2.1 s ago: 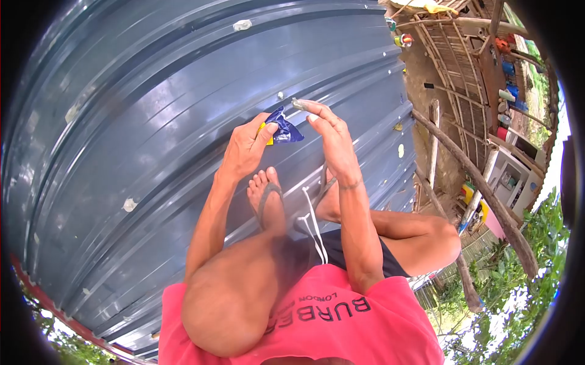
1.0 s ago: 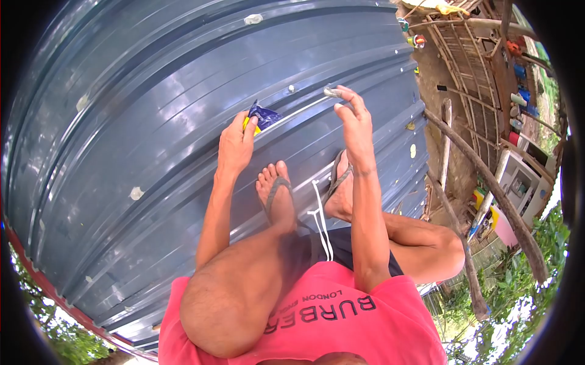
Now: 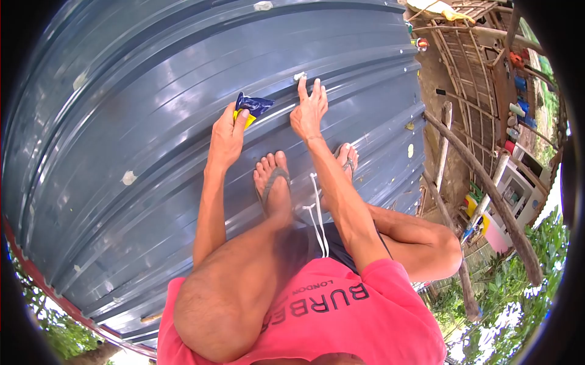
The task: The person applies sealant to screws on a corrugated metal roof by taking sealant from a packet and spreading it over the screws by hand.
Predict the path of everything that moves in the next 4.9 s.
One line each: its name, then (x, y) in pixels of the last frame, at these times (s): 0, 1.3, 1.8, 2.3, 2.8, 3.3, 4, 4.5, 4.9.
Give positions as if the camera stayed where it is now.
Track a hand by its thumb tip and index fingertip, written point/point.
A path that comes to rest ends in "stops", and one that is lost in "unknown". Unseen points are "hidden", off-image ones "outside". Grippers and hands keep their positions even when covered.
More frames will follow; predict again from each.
right hand: (301, 107)/(304, 78) (313, 100)/(303, 75) (297, 111)/(303, 81) (306, 98)/(302, 73) (307, 102)/(296, 80) (305, 97)/(295, 75) (315, 100)/(305, 76) (306, 106)/(300, 81) (302, 106)/(297, 81)

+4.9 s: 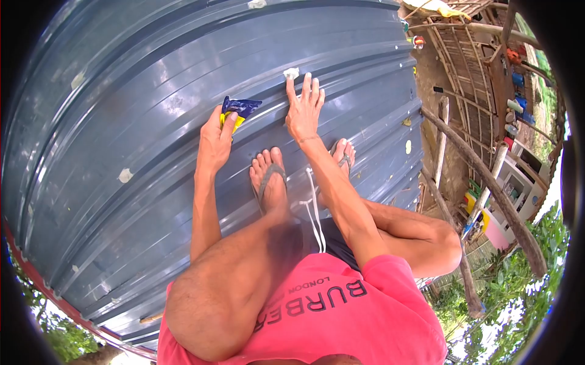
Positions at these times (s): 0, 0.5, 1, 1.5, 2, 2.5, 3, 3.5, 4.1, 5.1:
blue and yellow sealant packet: (237, 111) (235, 112) (235, 112) (234, 112) (236, 111) (236, 112) (234, 112) (250, 100) (343, 84) (526, 128)
left hand: (234, 112)/(234, 112) (233, 112)/(232, 113) (233, 112)/(232, 113) (233, 112)/(232, 113) (233, 112)/(233, 110) (233, 112)/(233, 111) (233, 112)/(231, 114) (249, 97)/(251, 103) (342, 84)/(334, 86) (529, 163)/(514, 122)
right hand: (297, 102)/(291, 77) (302, 89)/(291, 69) (295, 109)/(293, 79) (297, 91)/(286, 69) (307, 94)/(297, 72) (304, 105)/(302, 76) (298, 101)/(293, 76) (480, 124)/(504, 112) (513, 155)/(534, 131) (551, 233)/(557, 220)

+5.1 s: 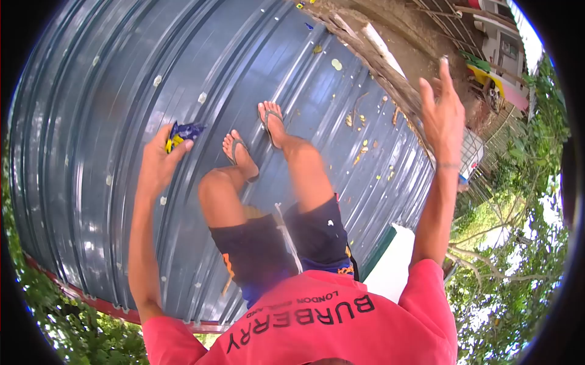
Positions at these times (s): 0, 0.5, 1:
blue and yellow sealant packet: (182, 137) (179, 285) (229, 329)
left hand: (190, 142)/(184, 135) (182, 283)/(181, 281) (232, 320)/(231, 321)
right hand: (424, 80)/(442, 58) (431, 81)/(445, 66) (442, 213)/(463, 198)

